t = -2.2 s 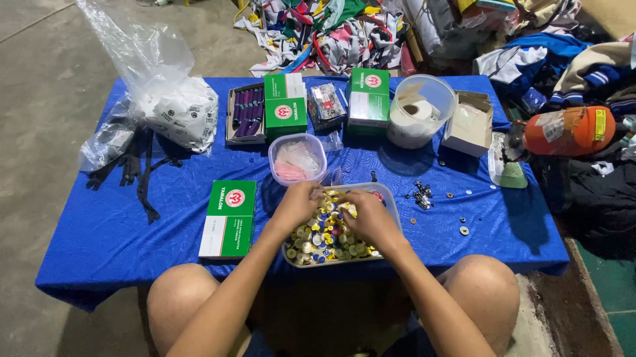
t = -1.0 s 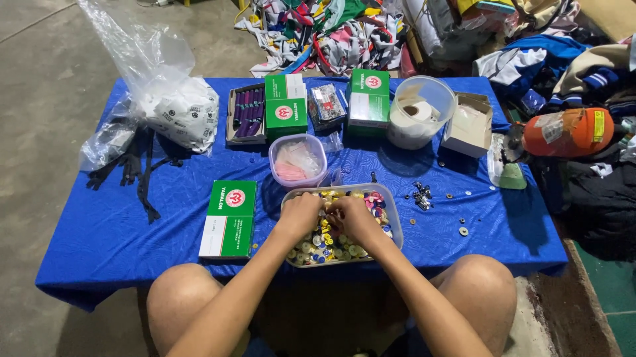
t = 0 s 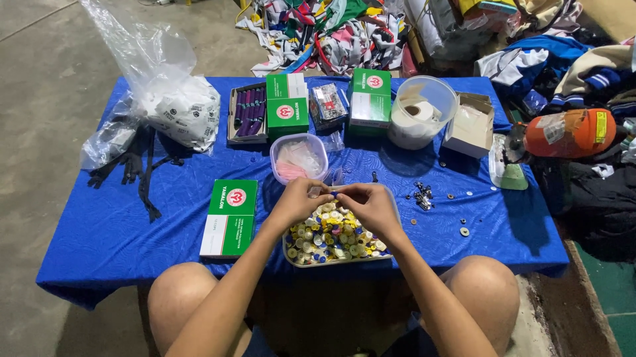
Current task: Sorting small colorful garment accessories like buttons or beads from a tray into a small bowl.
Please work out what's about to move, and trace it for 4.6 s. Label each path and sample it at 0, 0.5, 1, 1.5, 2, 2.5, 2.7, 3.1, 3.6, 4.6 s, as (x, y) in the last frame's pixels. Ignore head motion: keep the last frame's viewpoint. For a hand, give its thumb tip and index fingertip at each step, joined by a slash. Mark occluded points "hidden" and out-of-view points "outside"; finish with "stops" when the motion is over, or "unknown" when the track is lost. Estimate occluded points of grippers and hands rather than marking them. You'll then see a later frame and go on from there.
small clear plastic bag: (316, 191) (315, 189) (320, 193) (327, 197) (327, 199) (328, 198) (332, 198) (342, 191) (322, 186) (315, 199)
left hand: (330, 199)/(332, 193) (333, 195)/(336, 189) (336, 201)/(338, 187) (336, 210)/(343, 195) (347, 208)/(348, 199) (347, 211)/(354, 197) (343, 216)/(350, 202) (350, 229)/(346, 216) (333, 196)/(327, 184) (306, 207)/(307, 197)
right hand: (337, 197)/(333, 188) (338, 193)/(337, 189) (342, 190)/(343, 184) (334, 201)/(329, 194) (338, 197)/(326, 175) (332, 201)/(334, 194) (336, 199)/(343, 198) (348, 183)/(351, 189) (341, 198)/(343, 193) (339, 217)/(339, 211)

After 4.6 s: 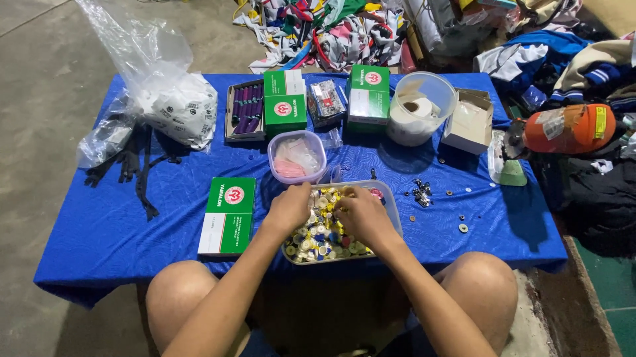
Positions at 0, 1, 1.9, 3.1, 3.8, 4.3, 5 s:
small clear plastic bag: (314, 196) (321, 205) (325, 194) (326, 191) (321, 189) (323, 193) (325, 216)
left hand: (306, 205)/(306, 195) (319, 212)/(311, 210) (347, 202)/(338, 207) (342, 190)/(333, 198) (336, 196)/(327, 196) (322, 203)/(324, 192) (321, 232)/(318, 219)
right hand: (338, 214)/(338, 209) (317, 240)/(320, 228) (336, 220)/(333, 211) (338, 210)/(332, 201) (344, 208)/(337, 200) (334, 235)/(328, 235) (328, 242)/(327, 235)

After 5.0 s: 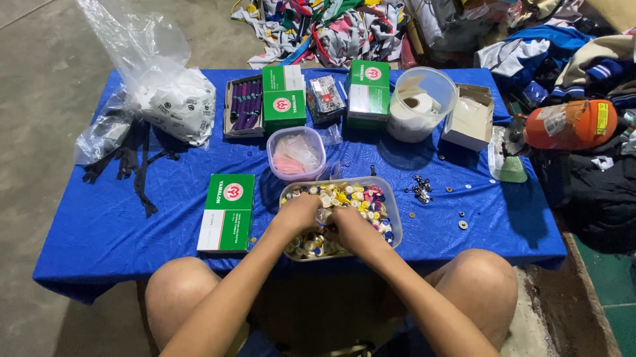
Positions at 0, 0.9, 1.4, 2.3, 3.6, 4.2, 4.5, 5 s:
small clear plastic bag: (324, 212) (331, 216) (328, 212) (328, 211) (315, 186) (325, 192) (325, 191) (330, 193)
left hand: (320, 227)/(317, 215) (326, 234)/(328, 218) (320, 223)/(321, 215) (325, 228)/(322, 218) (328, 191)/(329, 184) (337, 205)/(339, 172) (334, 205)/(333, 193) (335, 210)/(352, 190)
right hand: (327, 238)/(326, 231) (341, 216)/(337, 213) (340, 228)/(334, 224) (335, 245)/(333, 242) (339, 191)/(338, 186) (337, 196)/(332, 189) (337, 192)/(332, 185) (340, 193)/(330, 177)

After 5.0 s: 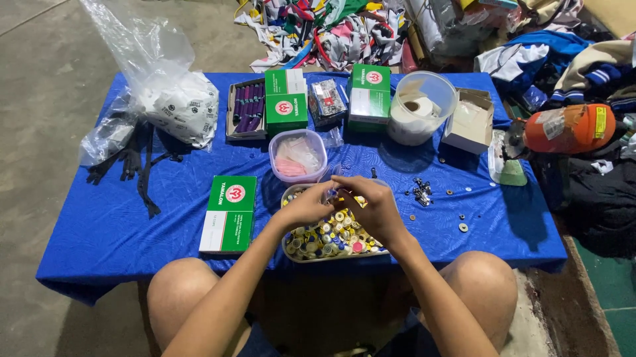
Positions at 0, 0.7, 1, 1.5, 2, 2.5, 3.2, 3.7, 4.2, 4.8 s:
small clear plastic bag: (330, 194) (332, 195) (332, 193) (317, 178) (313, 203) (315, 198) (315, 193) (323, 205) (327, 214) (328, 207)
left hand: (335, 211)/(352, 192) (341, 220)/(343, 202) (343, 209)/(344, 192) (332, 182)/(329, 171) (305, 208)/(304, 208) (319, 210)/(316, 207) (325, 201)/(327, 198) (325, 211)/(326, 202) (324, 226)/(325, 215) (328, 216)/(331, 206)
right hand: (340, 195)/(330, 179) (333, 201)/(333, 205) (344, 195)/(340, 192) (351, 189)/(346, 183) (318, 225)/(316, 215) (328, 214)/(323, 209) (333, 211)/(334, 206) (346, 216)/(344, 213) (350, 213)/(349, 209) (346, 217)/(341, 212)

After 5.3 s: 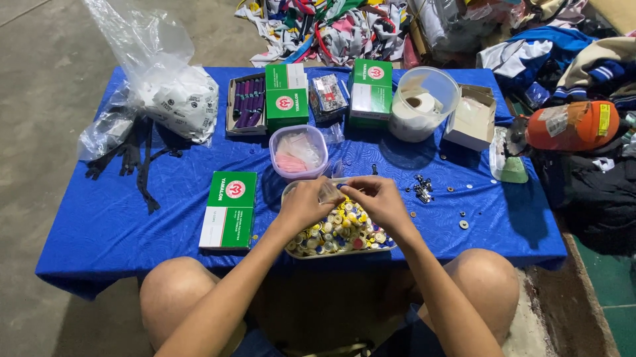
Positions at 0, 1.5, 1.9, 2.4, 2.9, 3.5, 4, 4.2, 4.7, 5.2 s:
small clear plastic bag: (327, 192) (321, 194) (311, 186) (330, 206) (324, 203) (318, 185) (318, 183) (321, 185) (327, 195) (320, 186)
left hand: (338, 204)/(331, 190) (327, 196)/(326, 195) (315, 187)/(317, 183) (332, 217)/(338, 204) (323, 214)/(326, 200) (336, 189)/(337, 184) (339, 187)/(338, 182) (341, 194)/(338, 186) (338, 212)/(335, 193) (334, 192)/(324, 189)
right hand: (338, 192)/(341, 185) (360, 198)/(351, 195) (340, 206)/(320, 199) (352, 204)/(347, 199) (340, 210)/(335, 207) (340, 187)/(336, 183) (341, 186)/(339, 181) (345, 181)/(344, 177) (335, 199)/(327, 193) (349, 190)/(348, 188)

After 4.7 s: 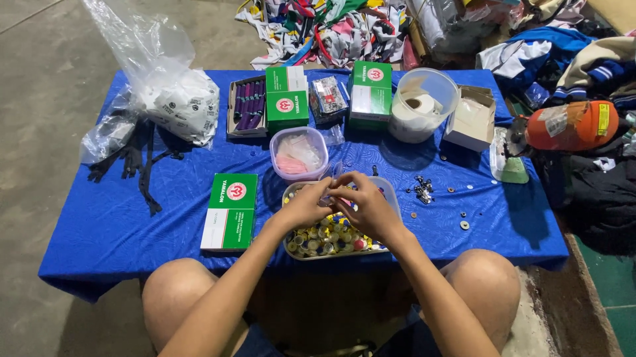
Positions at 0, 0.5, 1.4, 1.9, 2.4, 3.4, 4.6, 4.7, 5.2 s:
small clear plastic bag: (327, 196) (320, 187) (326, 206) (318, 188) (319, 186) (327, 200) (332, 195) (330, 188) (320, 181)
left hand: (338, 213)/(335, 194) (334, 193)/(324, 191) (329, 215)/(332, 204) (336, 197)/(336, 190) (333, 190)/(336, 184) (338, 213)/(342, 197) (345, 212)/(342, 199) (344, 201)/(337, 195) (332, 195)/(322, 177)
right hand: (335, 200)/(327, 195) (349, 191)/(348, 189) (341, 215)/(337, 211) (333, 195)/(333, 188) (337, 190)/(337, 183) (330, 195)/(329, 188) (336, 187)/(342, 181) (343, 181)/(349, 177) (360, 190)/(346, 181)

